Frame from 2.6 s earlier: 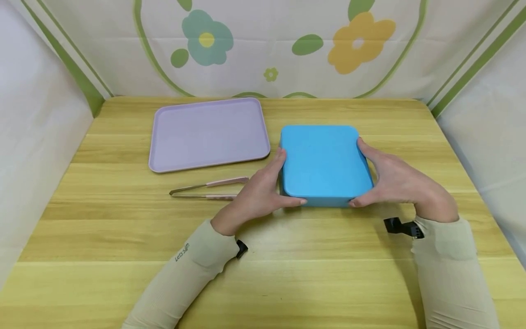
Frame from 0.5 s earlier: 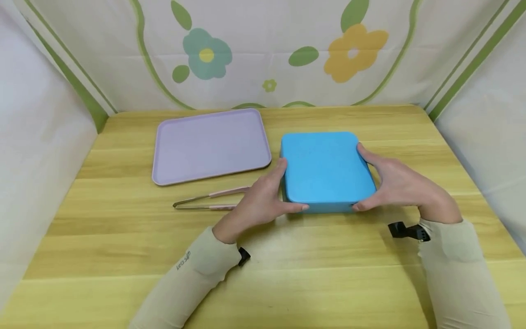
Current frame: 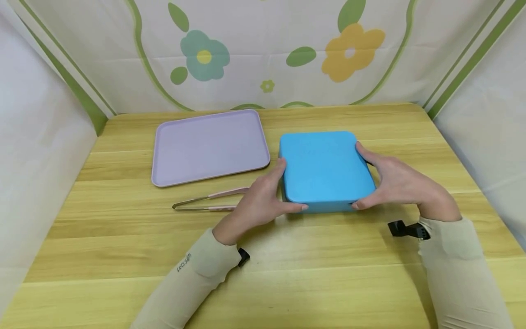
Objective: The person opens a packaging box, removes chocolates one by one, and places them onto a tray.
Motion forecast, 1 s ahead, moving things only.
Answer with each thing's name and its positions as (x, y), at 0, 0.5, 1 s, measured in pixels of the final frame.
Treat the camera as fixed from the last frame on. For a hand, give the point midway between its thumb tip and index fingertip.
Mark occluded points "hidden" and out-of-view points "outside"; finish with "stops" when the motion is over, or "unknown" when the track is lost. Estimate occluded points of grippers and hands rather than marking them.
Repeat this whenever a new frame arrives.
blue square box lid: (325, 167) (326, 165) (328, 154)
left hand: (296, 182) (295, 180) (292, 161)
right hand: (356, 173) (356, 171) (360, 159)

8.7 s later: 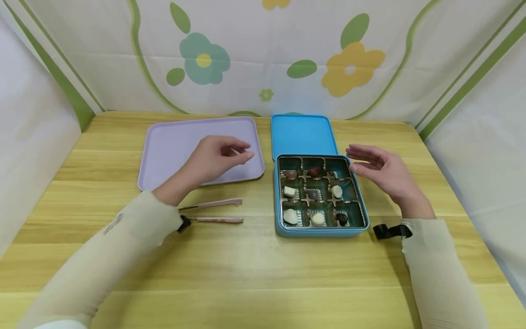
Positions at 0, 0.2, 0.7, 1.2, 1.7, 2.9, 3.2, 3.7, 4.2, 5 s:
pink-tipped metal tongs: (205, 212) (205, 212) (205, 212) (202, 212) (202, 212) (204, 210) (205, 207) (212, 202) (214, 199) (253, 162)
left hand: (249, 153) (225, 174) (197, 209) (197, 216) (197, 216) (199, 213) (198, 210) (205, 206) (207, 204) (246, 169)
right hand: (352, 157) (352, 171) (352, 182) (360, 198) (356, 207) (357, 200) stops

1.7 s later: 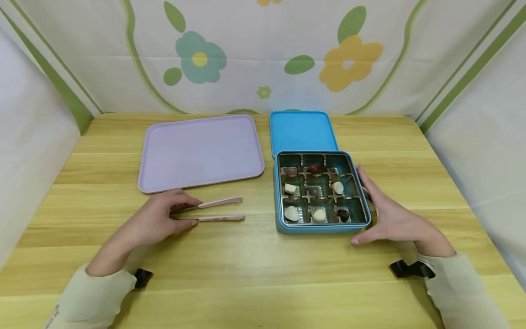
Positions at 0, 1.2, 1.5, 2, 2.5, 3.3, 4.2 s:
pink-tipped metal tongs: (203, 212) (205, 210) (206, 207) (213, 202) (215, 198) (254, 161) (273, 153)
left hand: (198, 216) (200, 213) (199, 210) (206, 206) (208, 204) (247, 168) (268, 157)

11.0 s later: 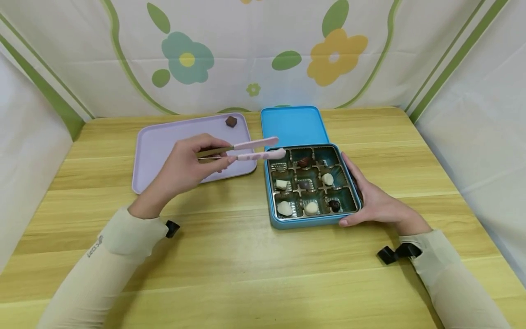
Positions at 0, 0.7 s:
pink-tipped metal tongs: (238, 152) (254, 172)
left hand: (230, 156) (248, 175)

